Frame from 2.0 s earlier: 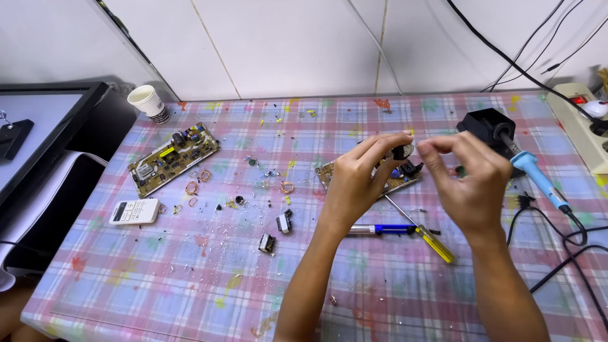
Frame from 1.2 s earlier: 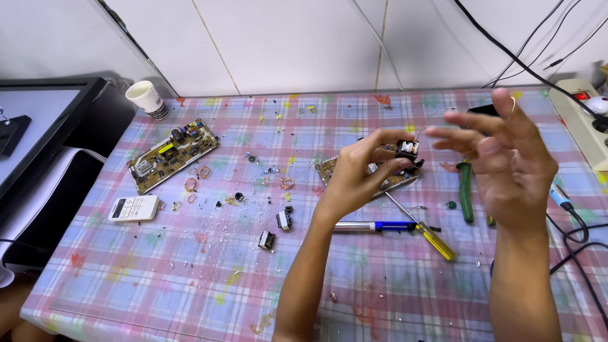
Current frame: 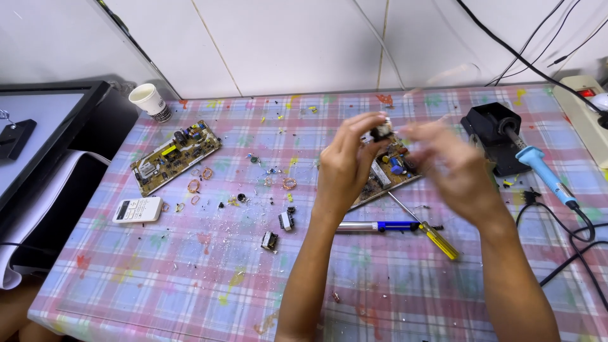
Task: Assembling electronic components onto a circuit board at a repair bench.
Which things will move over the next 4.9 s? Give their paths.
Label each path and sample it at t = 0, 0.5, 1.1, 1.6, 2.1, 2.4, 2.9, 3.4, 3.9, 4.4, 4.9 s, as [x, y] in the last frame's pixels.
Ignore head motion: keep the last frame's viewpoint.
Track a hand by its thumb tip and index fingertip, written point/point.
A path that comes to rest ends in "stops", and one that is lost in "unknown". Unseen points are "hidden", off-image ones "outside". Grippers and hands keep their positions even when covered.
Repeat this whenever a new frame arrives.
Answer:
small black transformer coil: [381, 131] [393, 147] [400, 150] [356, 138] [352, 138] [378, 149] [358, 141] [354, 143] [382, 157] [393, 149] [382, 145]
thin copper wire: [437, 79] [446, 140] [465, 106] [457, 113] [449, 121] [462, 117] [476, 113] [506, 134] [395, 149] [407, 158] [402, 150]
left hand: [384, 139]/[381, 122] [388, 152]/[396, 138] [396, 155]/[405, 142] [360, 148]/[364, 129] [351, 144]/[356, 129] [372, 158]/[378, 142] [355, 155]/[363, 137] [352, 154]/[360, 140] [378, 167]/[382, 156] [390, 154]/[390, 155] [380, 148]/[378, 151]
right hand: [420, 159]/[406, 140] [497, 135]/[497, 140] [436, 145]/[432, 124] unknown

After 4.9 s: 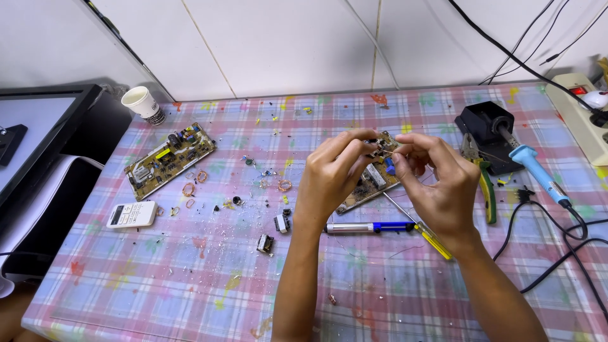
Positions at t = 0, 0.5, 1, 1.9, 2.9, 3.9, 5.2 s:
small black transformer coil: [376, 147] [371, 147] [375, 147] [397, 157] [384, 152] [393, 165] [380, 159]
thin copper wire: [396, 152] [388, 150] [398, 144] [358, 197] [400, 149] [418, 155] [427, 135]
left hand: [374, 151]/[372, 154] [372, 148]/[369, 151] [381, 154]/[382, 131] [388, 156]/[396, 146] [379, 159]/[381, 144] [387, 167]/[392, 156] [374, 168]/[378, 152]
right hand: [398, 152]/[397, 140] [391, 153]/[394, 146] [409, 141]/[403, 135] [407, 145]/[410, 148] [413, 159]/[407, 149] [450, 129]/[443, 129] [470, 114]/[463, 119]

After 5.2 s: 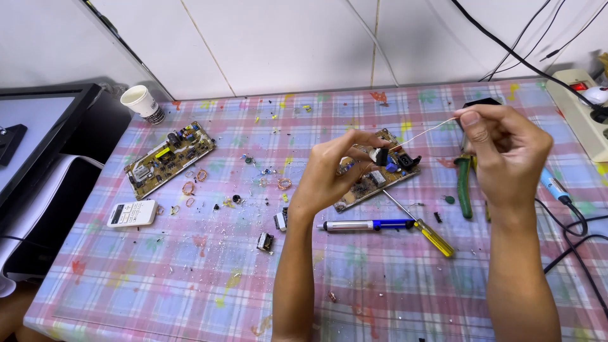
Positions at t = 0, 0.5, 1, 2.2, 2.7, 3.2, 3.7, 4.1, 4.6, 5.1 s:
small black transformer coil: [379, 156] [372, 135] [338, 117] [304, 132] [297, 133] [305, 130] [317, 128] [301, 121] [315, 118] [371, 128]
thin copper wire: [426, 131] [390, 103] [366, 162] [311, 64] [308, 59] [321, 57] [339, 60] [320, 52] [334, 58] [389, 92]
left hand: [373, 165]/[377, 148] [367, 148]/[368, 133] [350, 125]/[331, 118] [312, 134]/[299, 133] [295, 135]/[299, 140] [302, 132]/[307, 139] [315, 131]/[318, 138] [305, 125]/[301, 122] [322, 125]/[317, 125] [368, 139]/[364, 124]
right hand: [469, 110]/[462, 114] [426, 144]/[423, 123] [407, 173]/[396, 182] [366, 158]/[369, 151] [349, 195]/[349, 202] [373, 150]/[367, 134] [383, 159]/[380, 144] [400, 151]/[402, 132] [416, 156]/[414, 143] [418, 154]/[402, 143]

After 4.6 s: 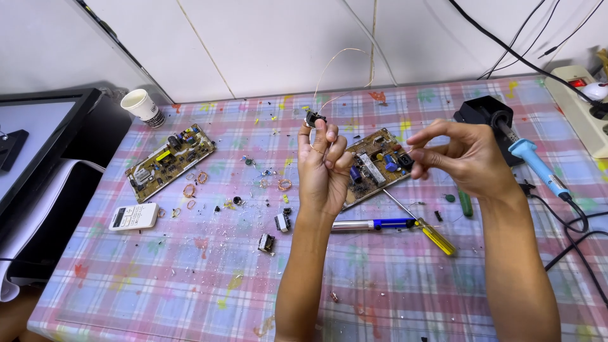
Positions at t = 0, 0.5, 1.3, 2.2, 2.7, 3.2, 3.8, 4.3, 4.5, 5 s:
small black transformer coil: [314, 119] [370, 127] [406, 154] [381, 152] [363, 144] [355, 139] [357, 139] [381, 148] [368, 145] [339, 129]
thin copper wire: [333, 59] [387, 92] [423, 134] [461, 130] [448, 126] [452, 129] [451, 134] [393, 140] [394, 144] [419, 112]
left hand: [322, 125]/[317, 125] [367, 139]/[363, 123] [391, 144]/[407, 145] [376, 156]/[383, 145] [357, 147]/[361, 138] [349, 145]/[351, 132] [349, 142]/[355, 132] [382, 157]/[380, 139] [371, 153]/[364, 133] [347, 139]/[335, 120]
right hand: [416, 155]/[413, 142] [417, 152]/[402, 142] [434, 120]/[438, 120] [586, 77]/[568, 70] outside/[587, 67] [605, 95]/[598, 108] [509, 141]/[544, 89] [393, 148]/[392, 136] [413, 140]/[416, 136] [445, 167]/[446, 159]

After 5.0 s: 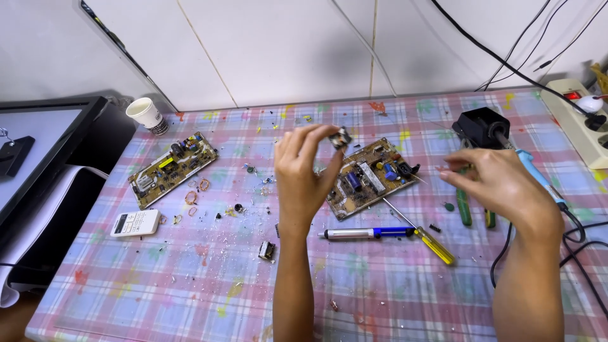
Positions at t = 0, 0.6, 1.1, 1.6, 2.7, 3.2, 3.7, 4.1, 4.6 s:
small black transformer coil: [340, 138] [384, 158] [388, 163] [375, 154] [395, 165] [390, 164] [389, 167] [378, 155] [377, 156]
thin copper wire: [418, 122] [397, 157] [399, 157] [401, 157] hidden hidden hidden [394, 154] [395, 161]
left hand: [348, 147]/[336, 129] [388, 169]/[384, 148] [393, 174]/[389, 152] [373, 158]/[377, 146] [391, 172]/[392, 155] [389, 172]/[389, 155] [386, 174]/[391, 157] [380, 160]/[381, 146] [378, 161]/[380, 149]
right hand: [444, 176]/[445, 168] [395, 162]/[397, 150] [398, 156]/[399, 153] [411, 164]/[411, 152] [406, 165]/[407, 141] [401, 167]/[399, 150] [397, 166]/[392, 144] [405, 163]/[404, 160] [405, 174]/[404, 173]

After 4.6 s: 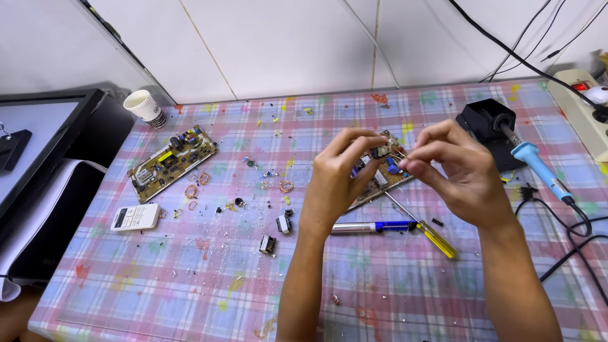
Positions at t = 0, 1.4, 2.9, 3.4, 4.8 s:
small black transformer coil: [380, 150] [375, 143] [358, 131] [338, 122] [365, 132]
thin copper wire: [398, 156] [383, 156] [363, 183] [346, 171] [421, 132]
left hand: [381, 156]/[383, 143] [377, 149]/[374, 132] [357, 138]/[354, 124] [341, 132]/[333, 120] [360, 142]/[368, 127]
right hand: [408, 169]/[407, 168] [400, 156]/[391, 140] [395, 237]/[388, 234] [426, 230]/[421, 226] [493, 143]/[495, 135]

